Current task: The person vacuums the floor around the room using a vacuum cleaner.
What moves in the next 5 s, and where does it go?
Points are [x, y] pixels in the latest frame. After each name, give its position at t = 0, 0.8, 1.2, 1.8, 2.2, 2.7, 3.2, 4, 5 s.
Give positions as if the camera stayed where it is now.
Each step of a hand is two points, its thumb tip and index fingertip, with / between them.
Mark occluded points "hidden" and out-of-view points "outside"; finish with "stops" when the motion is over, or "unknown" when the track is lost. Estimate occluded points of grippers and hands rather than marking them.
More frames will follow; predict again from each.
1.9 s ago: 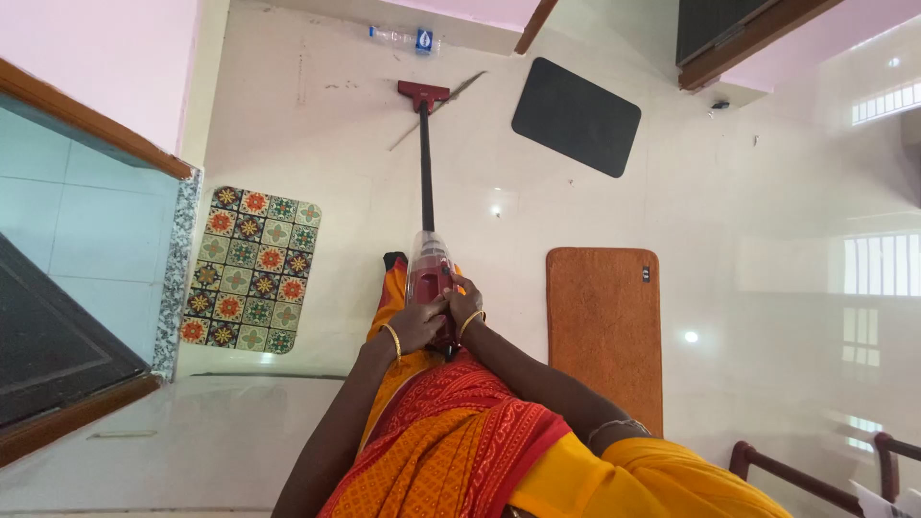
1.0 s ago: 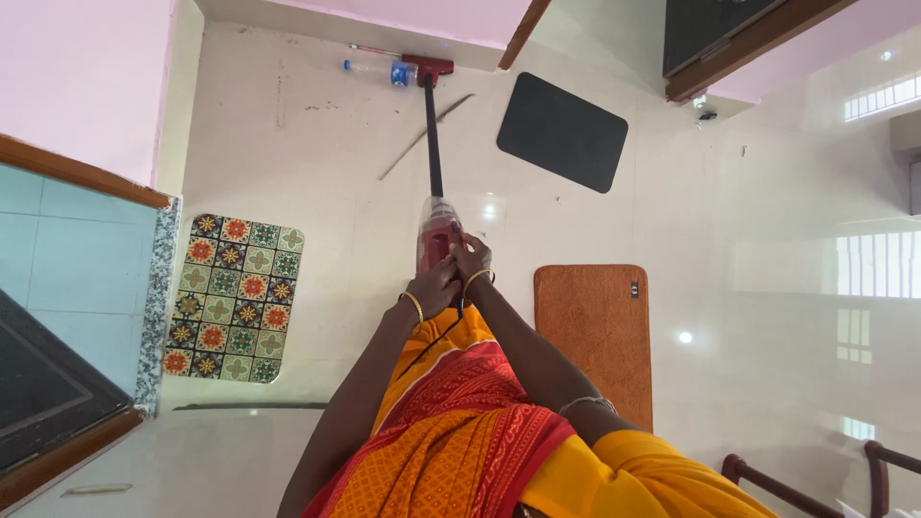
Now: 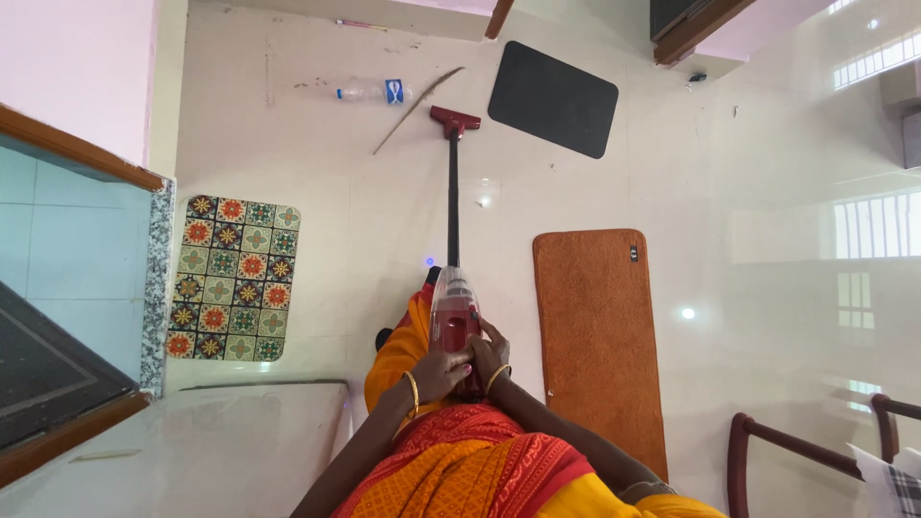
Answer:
red stick vacuum cleaner: [453, 281] [452, 174] [472, 219] [483, 195] [492, 183] [490, 244] [488, 316] [502, 373] [433, 323]
clear plastic bottle with blue label: [376, 92] outside outside [337, 46] stops
thin curved stick: [414, 105] [386, 31] [403, 40] stops
left hand: [471, 369]/[475, 351] [480, 250]/[477, 220] [494, 309]/[501, 282] [509, 277]/[507, 246] [522, 257]/[520, 234] [521, 325]/[517, 302] [515, 414]/[512, 380] [537, 480]/[533, 445] [475, 408]/[464, 380]
right hand: [473, 337]/[477, 318] [470, 206]/[473, 195] [494, 269]/[498, 258] [501, 234]/[503, 227] [511, 222]/[512, 215] [511, 281]/[511, 269] [499, 347]/[494, 342] [521, 412]/[513, 401] [448, 347]/[445, 351]

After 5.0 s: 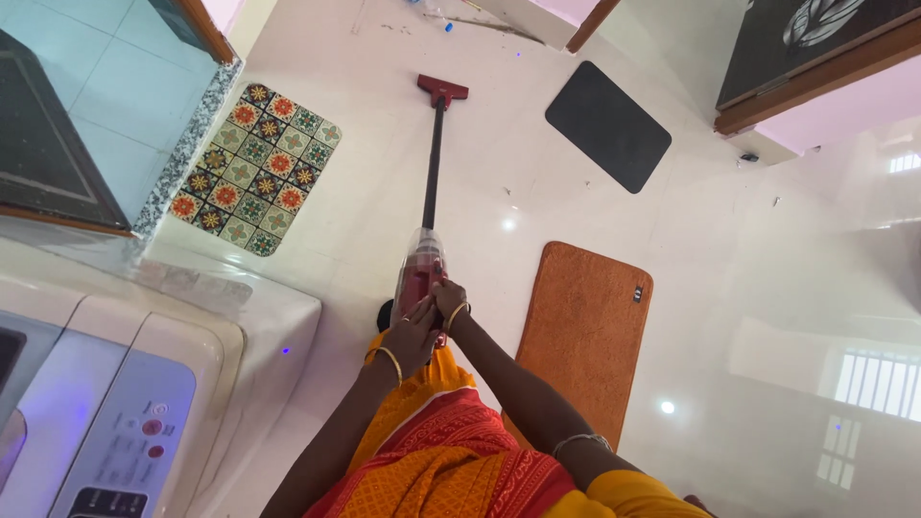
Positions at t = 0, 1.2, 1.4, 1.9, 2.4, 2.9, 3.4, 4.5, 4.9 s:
red stick vacuum cleaner: [426, 245] [483, 324] [498, 290] [463, 393] outside [390, 475] [371, 517] outside [520, 450]
left hand: [438, 331]/[437, 302] [503, 415]/[498, 384] [524, 361]/[519, 344] [475, 511]/[475, 475] outside outside outside outside outside/[526, 510]
right hand: [431, 282]/[427, 285] [501, 357]/[503, 346] [517, 315]/[513, 314] [483, 431]/[486, 414] outside [417, 491]/[420, 471] outside/[400, 510] outside [529, 464]/[524, 449]

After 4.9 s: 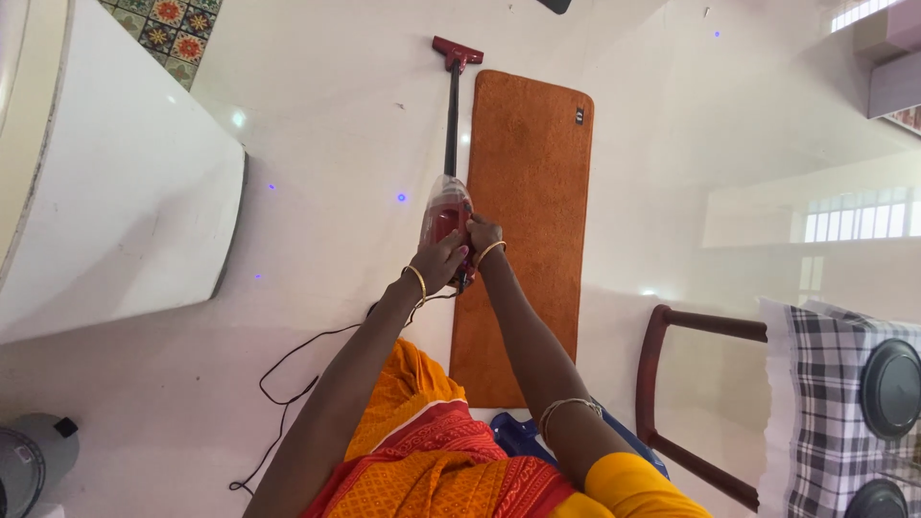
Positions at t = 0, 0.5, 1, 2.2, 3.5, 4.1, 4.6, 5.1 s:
red stick vacuum cleaner: [449, 191] [447, 311] [442, 422] outside outside outside outside outside
left hand: [462, 250]/[459, 234] [454, 396]/[455, 374] outside/[452, 496] outside outside outside outside outside
right hand: [468, 224]/[464, 215] [466, 352]/[464, 337] [458, 451]/[456, 430] outside outside outside outside outside

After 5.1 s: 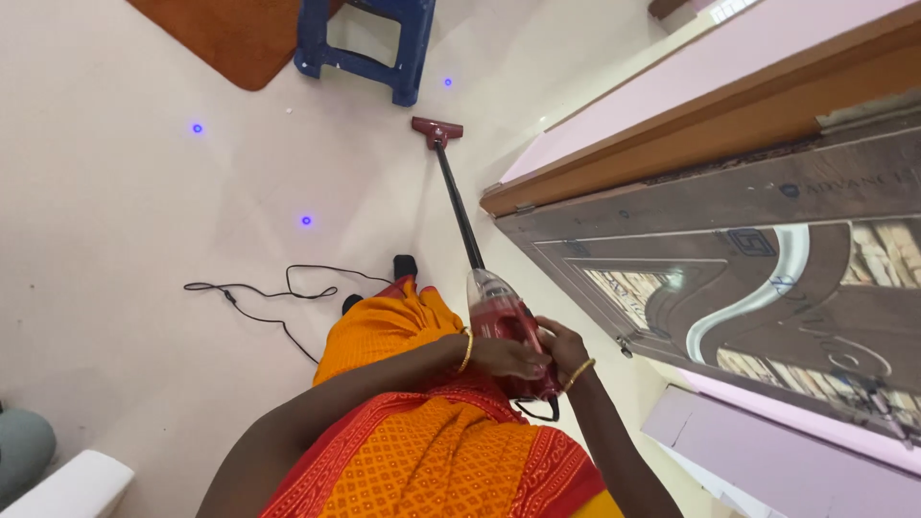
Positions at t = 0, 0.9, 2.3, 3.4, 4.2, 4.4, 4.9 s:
red stick vacuum cleaner: [485, 285] [472, 181] [543, 22] outside outside outside outside
left hand: [530, 379]/[539, 376] [453, 229]/[461, 217] [545, 41]/[543, 36] outside outside outside outside
right hand: [542, 331]/[533, 321] [453, 226]/[446, 224] [529, 77]/[525, 70] [618, 10]/[614, 12] outside outside outside

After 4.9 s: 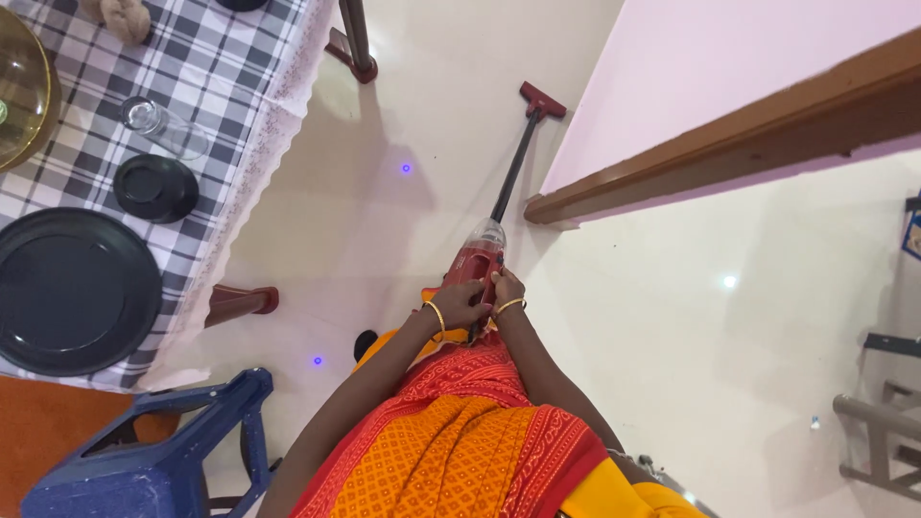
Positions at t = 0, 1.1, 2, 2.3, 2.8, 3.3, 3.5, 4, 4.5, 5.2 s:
red stick vacuum cleaner: [488, 235] [480, 229] [462, 308] [452, 248] [436, 136] [426, 100] [458, 132] [444, 177] [351, 133] [414, 255]
left hand: [490, 309]/[484, 290] [486, 301]/[470, 284] [518, 387]/[495, 364] [513, 306]/[492, 288] [499, 165]/[483, 155] [488, 124]/[475, 120] [520, 168]/[512, 163] [518, 200]/[508, 192] [413, 135]/[398, 136] [498, 271]/[487, 263]
right hand: [493, 272]/[492, 262] [470, 274]/[471, 271] [485, 346]/[479, 339] [478, 272]/[470, 256] [471, 156]/[459, 144] [463, 115]/[449, 108] [502, 153]/[488, 142] [488, 184]/[476, 173] [384, 133]/[376, 129] [465, 251]/[447, 242]

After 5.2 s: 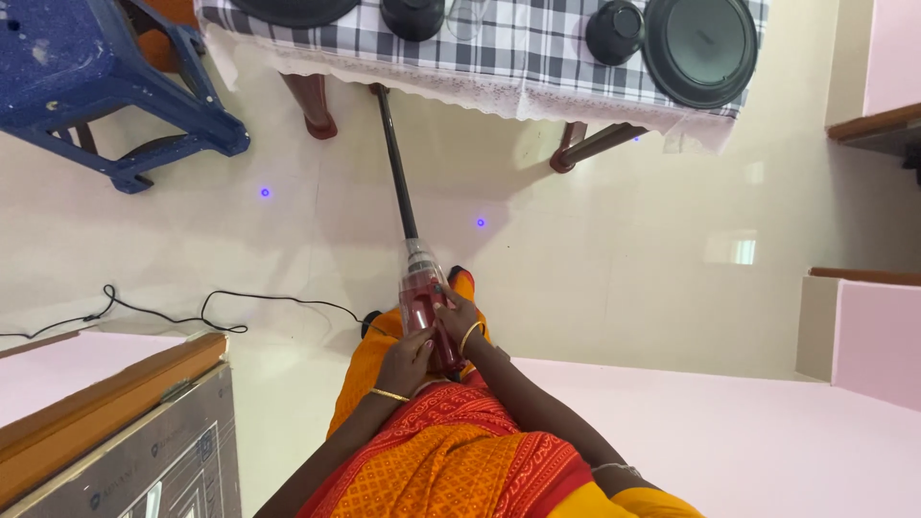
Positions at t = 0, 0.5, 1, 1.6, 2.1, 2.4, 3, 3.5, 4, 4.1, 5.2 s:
red stick vacuum cleaner: [417, 256] [391, 175] [412, 262] [456, 372] [448, 297] [446, 248] [480, 323] [492, 364] [560, 297] [571, 293] [692, 187]
left hand: [430, 344]/[433, 330] [407, 233]/[406, 220] [440, 330]/[443, 327] [491, 456]/[485, 460] [463, 369]/[466, 354] [457, 315]/[463, 302] [467, 416]/[479, 414] [456, 458]/[474, 448] [536, 375]/[551, 363] [552, 372]/[565, 358] [701, 252]/[699, 233]
right hand: [436, 305]/[439, 285] [411, 203]/[410, 190] [447, 308]/[444, 287] [492, 438]/[492, 413] [471, 336]/[471, 321] [466, 284]/[472, 273] [487, 386]/[492, 373] [481, 430]/[488, 419] [551, 343]/[555, 336] [563, 336]/[568, 330] [680, 221]/[676, 213]

